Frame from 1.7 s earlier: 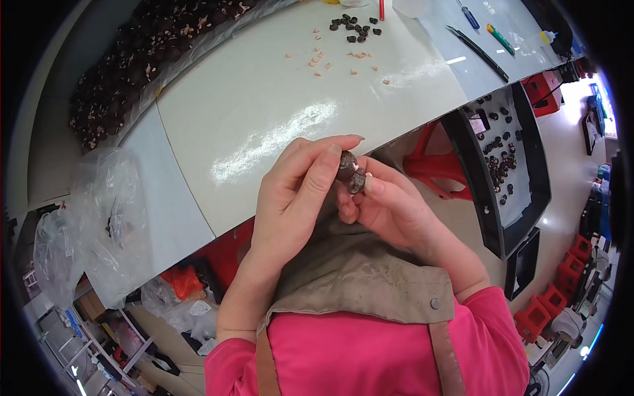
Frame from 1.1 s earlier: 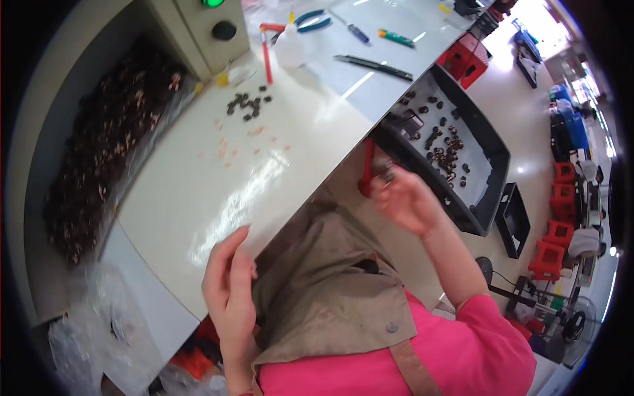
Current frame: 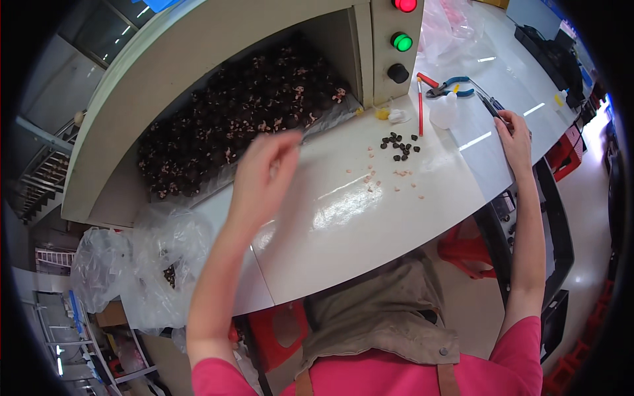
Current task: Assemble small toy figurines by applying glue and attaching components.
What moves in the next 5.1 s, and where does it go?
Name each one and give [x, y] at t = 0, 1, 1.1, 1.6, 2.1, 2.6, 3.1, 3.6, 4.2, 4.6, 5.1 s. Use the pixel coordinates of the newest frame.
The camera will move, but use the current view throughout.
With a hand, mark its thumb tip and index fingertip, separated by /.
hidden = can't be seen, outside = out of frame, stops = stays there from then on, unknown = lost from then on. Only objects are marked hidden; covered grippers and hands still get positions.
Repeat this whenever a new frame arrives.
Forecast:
small brown monkey figurine with red bib: hidden [332, 158] [365, 230] [378, 250] [380, 250] [380, 250] [380, 251] [379, 251] [379, 250] [374, 253] [376, 255]
left hand: [292, 154]/[295, 138] [335, 150]/[334, 142] [364, 219]/[362, 206] [361, 239]/[375, 224] [364, 242]/[376, 225] [366, 244]/[378, 230] [369, 248]/[380, 230] [362, 248]/[376, 230] [374, 260]/[375, 222] [365, 258]/[372, 226] [386, 271]/[381, 224]
right hand: [498, 121]/[501, 114] [528, 131]/[524, 127] [488, 174]/[487, 162] [377, 270]/[392, 244] [376, 271]/[394, 247] [378, 273]/[391, 251] [377, 275]/[392, 249] [377, 276]/[390, 249] [377, 272]/[393, 247] [387, 266]/[393, 250] [393, 252]/[388, 238]

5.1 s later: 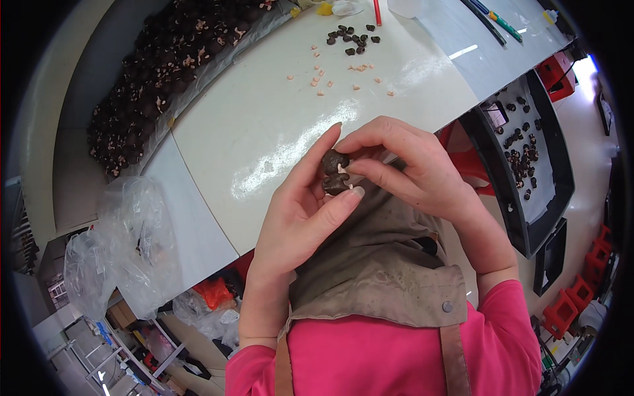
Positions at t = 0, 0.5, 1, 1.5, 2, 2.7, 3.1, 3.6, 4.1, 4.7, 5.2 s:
small brown monkey figurine with red bib: [336, 172] [343, 178] [347, 178] [325, 172] [306, 171] [304, 165] [302, 166] [341, 174] [350, 178] [350, 180] [355, 180]
left hand: [353, 193]/[337, 129] [360, 200]/[351, 142] [359, 198]/[349, 145] [328, 192]/[329, 133] [281, 185]/[317, 137] [262, 165]/[324, 144] [263, 163]/[326, 145] [361, 194]/[337, 136] [371, 200]/[346, 142] [373, 201]/[347, 145] [372, 203]/[346, 152]
right hand: [362, 165]/[349, 145] [370, 172]/[355, 151] [372, 175]/[357, 152] [354, 188]/[339, 148] [322, 195]/[324, 145] [322, 176]/[322, 141] [326, 178]/[322, 141] [370, 199]/[371, 169] [376, 201]/[379, 186] [374, 202]/[375, 185] [374, 207]/[377, 176]

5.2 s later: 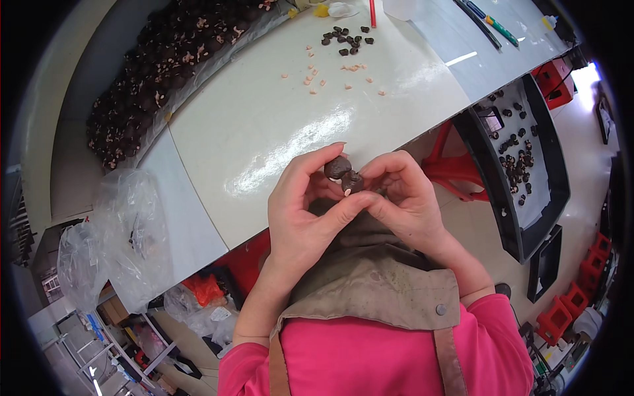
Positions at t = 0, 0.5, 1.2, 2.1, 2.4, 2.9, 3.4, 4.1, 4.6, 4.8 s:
small brown monkey figurine with red bib: [345, 175] [345, 173] [348, 174] [367, 191] [395, 224] stops
left hand: [361, 198]/[337, 148] [363, 193]/[339, 145] [374, 192]/[348, 138] [348, 199]/[361, 158] [381, 224]/[396, 196] [385, 220]/[399, 207] [388, 213]/[396, 203] [380, 213]/[384, 196] stops
right hand: [362, 202]/[367, 172] [363, 200]/[368, 167] [362, 203]/[363, 158] [370, 219]/[381, 183] [390, 247]/[411, 225] [387, 246]/[402, 206] [381, 249]/[388, 206] [377, 248]/[384, 210] [405, 228]/[388, 205] [404, 230]/[386, 207]

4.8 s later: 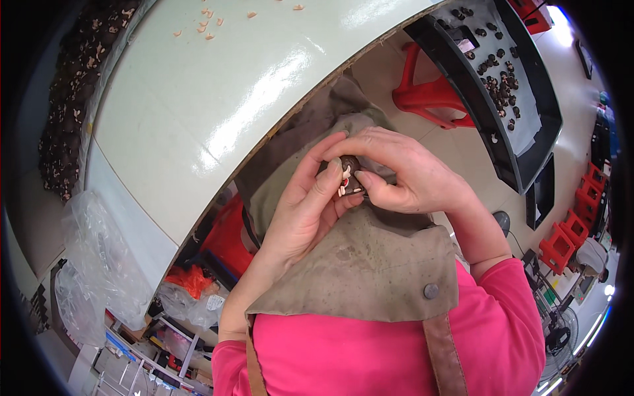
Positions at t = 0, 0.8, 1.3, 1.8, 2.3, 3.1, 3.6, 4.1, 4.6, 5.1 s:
small brown monkey figurine with red bib: [349, 176] [348, 179] [347, 177] [351, 163] [348, 168] [349, 174] [341, 167] [349, 158] [355, 164] [343, 170]
left hand: [333, 160]/[341, 135] [332, 163]/[337, 138] [330, 162]/[338, 137] [345, 181]/[337, 136] [351, 187]/[334, 133] [357, 193]/[343, 141] [340, 184]/[338, 139] [350, 184]/[342, 127] [354, 188]/[349, 130] [339, 197]/[345, 138]
right hand: [367, 181]/[335, 155] [367, 182]/[338, 159] [367, 182]/[338, 156] [371, 170]/[357, 138] [370, 173]/[354, 141] [369, 173]/[355, 154] [370, 170]/[354, 147] [378, 162]/[360, 135] [393, 153]/[371, 134] [422, 185]/[423, 180]

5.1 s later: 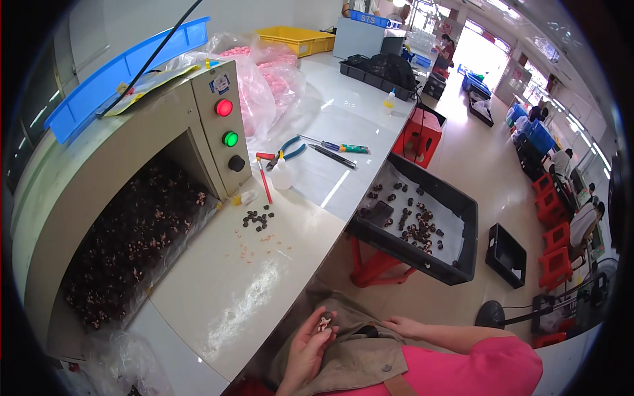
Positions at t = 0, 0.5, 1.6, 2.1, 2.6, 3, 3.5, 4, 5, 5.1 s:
small brown monkey figurine with red bib: [325, 322] [319, 326] hidden [315, 324] [309, 326] [312, 332] [310, 327] [313, 325] [316, 328] [311, 332]
right hand: [381, 326]/[383, 323] [413, 353]/[407, 368] [414, 349]/[408, 356] [419, 340]/[414, 347] [415, 342]/[411, 350] [395, 333]/[399, 339] [331, 216]/[338, 192] [297, 201]/[309, 173] [285, 193]/[288, 180] [301, 206]/[299, 191]

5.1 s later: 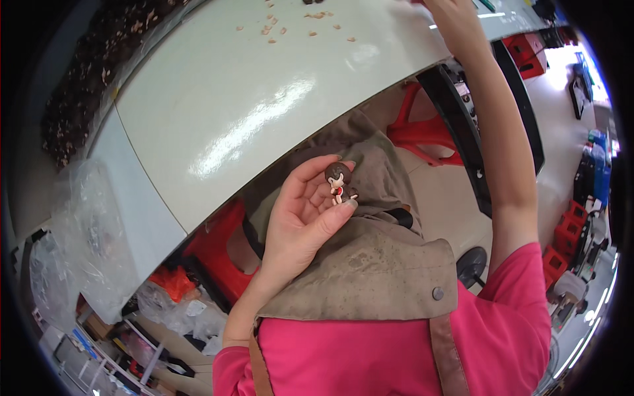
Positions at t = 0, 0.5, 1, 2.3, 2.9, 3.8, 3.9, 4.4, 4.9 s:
small brown monkey figurine with red bib: [339, 184] [340, 180] [337, 183] [342, 185] [334, 183] [268, 110] [270, 110] [283, 107] [284, 108]
white glue bottle with yellow nozzle: hidden [440, 176] [422, 174] [421, 181] [473, 33] outside outside hidden hidden
left hand: [351, 207]/[333, 156] [354, 205]/[330, 156] [353, 211]/[327, 159] [358, 211]/[333, 161] [346, 206]/[328, 155] [270, 118]/[233, 62] [272, 117]/[234, 62] [292, 107]/[261, 63] [295, 108]/[269, 65]
right hand: outside [433, 207]/[448, 160] [416, 208]/[435, 158] [415, 210]/[440, 170] [461, 51]/[457, 38] [289, 129]/[270, 79] [289, 127]/[273, 77] [301, 118]/[291, 82] [300, 119]/[291, 85]

